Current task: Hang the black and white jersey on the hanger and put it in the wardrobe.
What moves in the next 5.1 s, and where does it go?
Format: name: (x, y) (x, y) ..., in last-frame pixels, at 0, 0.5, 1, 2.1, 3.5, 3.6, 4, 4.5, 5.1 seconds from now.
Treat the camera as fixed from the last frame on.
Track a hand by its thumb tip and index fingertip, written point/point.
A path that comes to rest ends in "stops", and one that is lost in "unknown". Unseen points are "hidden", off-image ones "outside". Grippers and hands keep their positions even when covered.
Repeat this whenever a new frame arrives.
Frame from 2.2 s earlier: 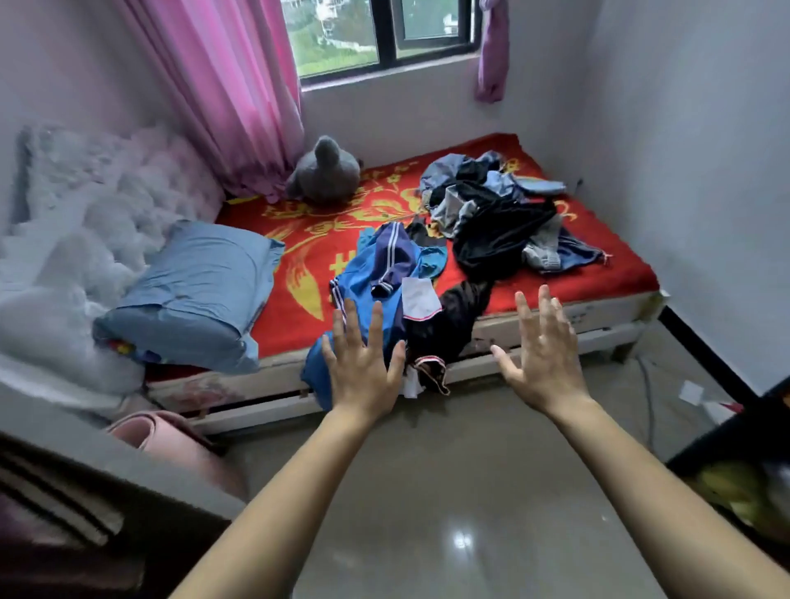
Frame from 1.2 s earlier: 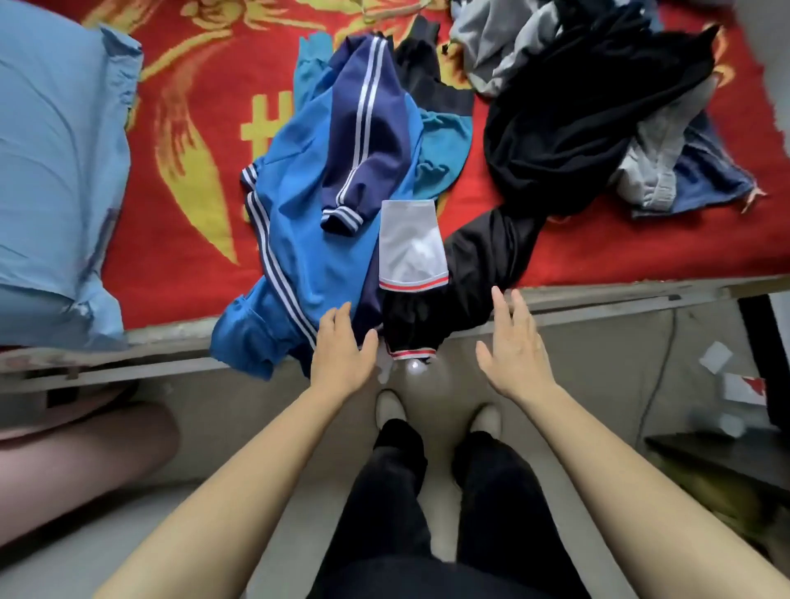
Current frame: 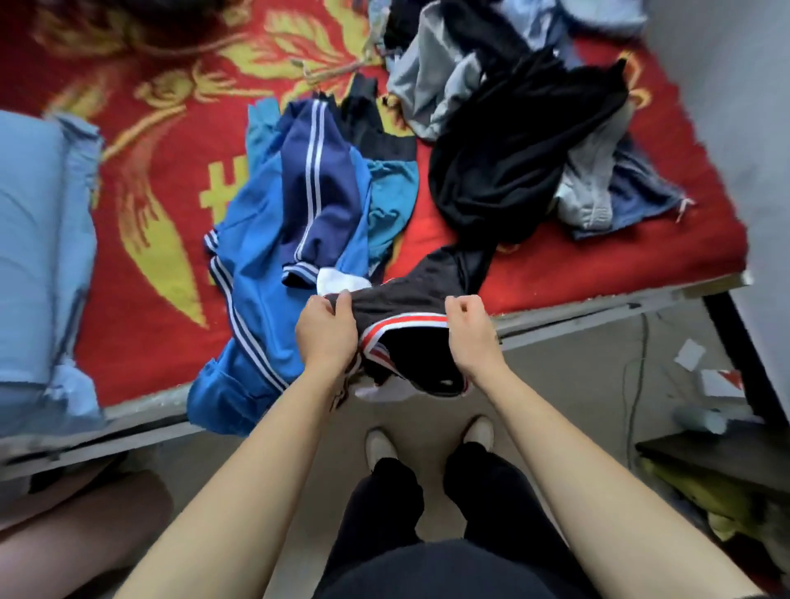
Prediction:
black and white jersey: (410, 321) (366, 247) (381, 301) hidden hidden hidden hidden hidden hidden
left hand: (341, 289)/(336, 320) outside/(62, 102) outside unknown
right hand: (449, 300)/(449, 315) (561, 174)/(565, 154) outside unknown

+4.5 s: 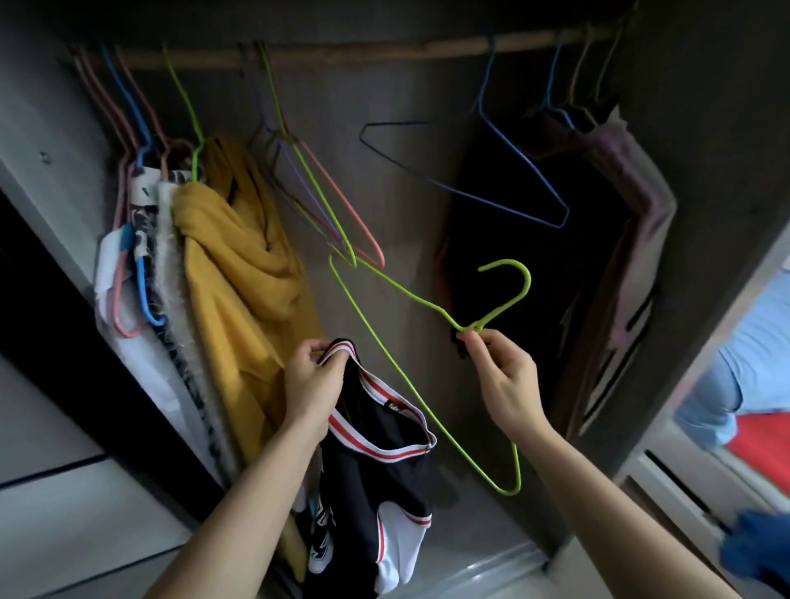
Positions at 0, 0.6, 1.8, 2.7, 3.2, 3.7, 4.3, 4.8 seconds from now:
black and white jersey: (370, 482) (397, 462) (440, 430) (451, 442) (434, 400) (446, 416) (509, 452) (504, 410)
green wire hanger: (432, 358) (512, 420) (482, 368) (472, 339) (453, 308) (430, 329) (515, 342) (513, 299)
left hand: (341, 348)/(334, 347) (368, 331)/(359, 341) (411, 334)/(425, 319) (440, 306)/(413, 302) (424, 285)/(401, 288) (413, 306)/(380, 311) (437, 314)/(430, 317) (429, 285)/(420, 289)
right hand: (469, 334)/(461, 349) (550, 401)/(537, 403) (505, 361)/(512, 343) (502, 443)/(524, 446) (498, 479)/(515, 472) (562, 405)/(563, 405) (561, 345)/(559, 341) (571, 296)/(565, 295)

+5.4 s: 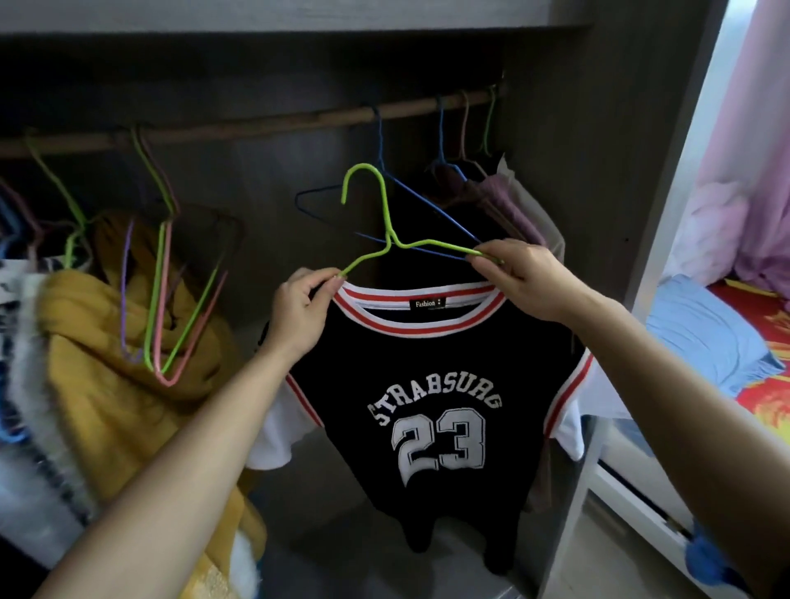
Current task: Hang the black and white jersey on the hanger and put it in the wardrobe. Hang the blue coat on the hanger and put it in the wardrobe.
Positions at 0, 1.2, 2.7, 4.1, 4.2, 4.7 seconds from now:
black and white jersey: (438, 414) (409, 331) (634, 495) hidden hidden hidden
green wire hanger: (397, 259) (413, 171) hidden hidden hidden hidden
left hand: (338, 280)/(340, 273) (295, 193)/(267, 119) outside outside outside outside
right hand: (476, 261)/(470, 261) (448, 202)/(441, 199) outside outside outside outside

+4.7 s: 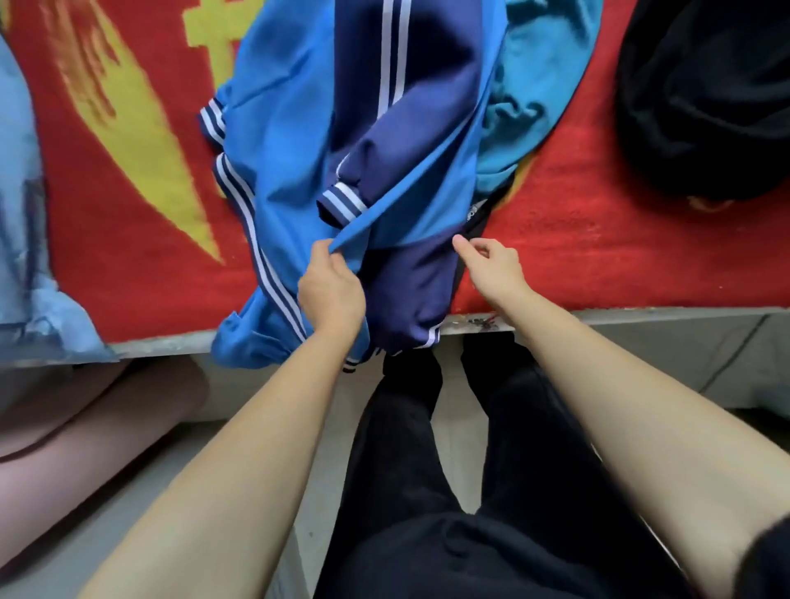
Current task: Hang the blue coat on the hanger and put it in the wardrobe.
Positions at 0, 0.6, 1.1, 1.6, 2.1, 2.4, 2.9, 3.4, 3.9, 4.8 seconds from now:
blue jacket with striped trim: (352, 173) (404, 132) (372, 167) (384, 146) (386, 132) (366, 157) (374, 196) (381, 176) (352, 214) (200, 502)
left hand: (324, 254)/(326, 245) (253, 16)/outside (335, 298)/(330, 314) (319, 253)/(336, 241) (474, 137)/(541, 95) (418, 179)/(431, 132) (366, 217)/(360, 231) (354, 252)/(346, 265) unknown
right hand: (453, 239)/(462, 250) (515, 136)/(504, 164) (431, 209)/(422, 209) (469, 173)/(411, 108) (459, 302)/(465, 288) (507, 262)/(506, 215) (466, 308)/(481, 299) (472, 300)/(469, 265) (225, 224)/(188, 116) unknown

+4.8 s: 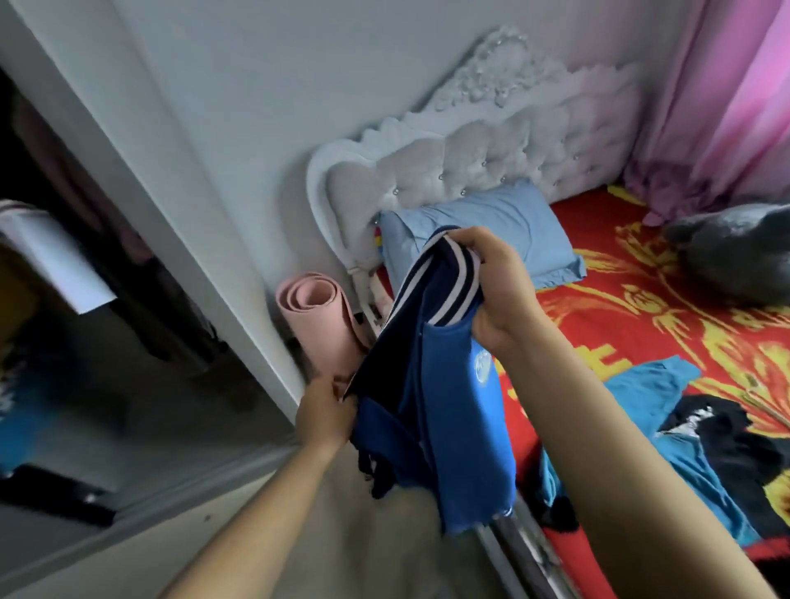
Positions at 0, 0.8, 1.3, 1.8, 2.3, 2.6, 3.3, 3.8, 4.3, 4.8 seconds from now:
blue jacket with striped trim: (438, 395) outside outside outside outside outside outside outside outside outside
left hand: (348, 396)/(348, 386) outside outside outside outside outside outside outside outside outside
right hand: (444, 239)/(439, 247) outside outside outside outside outside outside outside outside outside

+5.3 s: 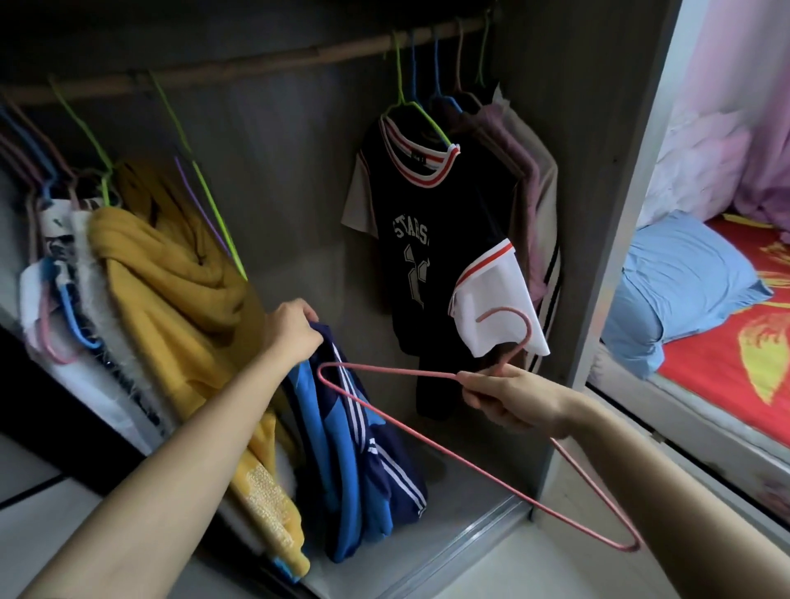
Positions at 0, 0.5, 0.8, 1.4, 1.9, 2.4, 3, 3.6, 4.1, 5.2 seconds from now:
blue jacket with striped trim: (352, 451) (372, 433) (378, 383) (389, 378) (383, 433) (383, 422) (371, 397) (386, 432) (397, 416) (447, 430)
pink wire hanger: (488, 420) (447, 407) (447, 392) (462, 326) (431, 330) (437, 322) (431, 290) (417, 301) (388, 313) (427, 318)
left hand: (312, 333)/(317, 324) (338, 328)/(330, 323) (322, 293)/(316, 302) (397, 281)/(386, 241) (374, 314)/(389, 300) (382, 311)/(383, 294) (349, 285)/(363, 264) (338, 297)/(349, 281) (316, 312)/(323, 299) (403, 334)/(391, 325)
right hand: (459, 372)/(478, 403) (428, 331)/(425, 363) (417, 343)/(406, 349) (445, 268)/(460, 305) (458, 289)/(476, 283) (437, 395)/(430, 367) (417, 385)/(423, 373) (433, 386)/(439, 387) (498, 341)/(498, 343) (495, 268)/(513, 280)

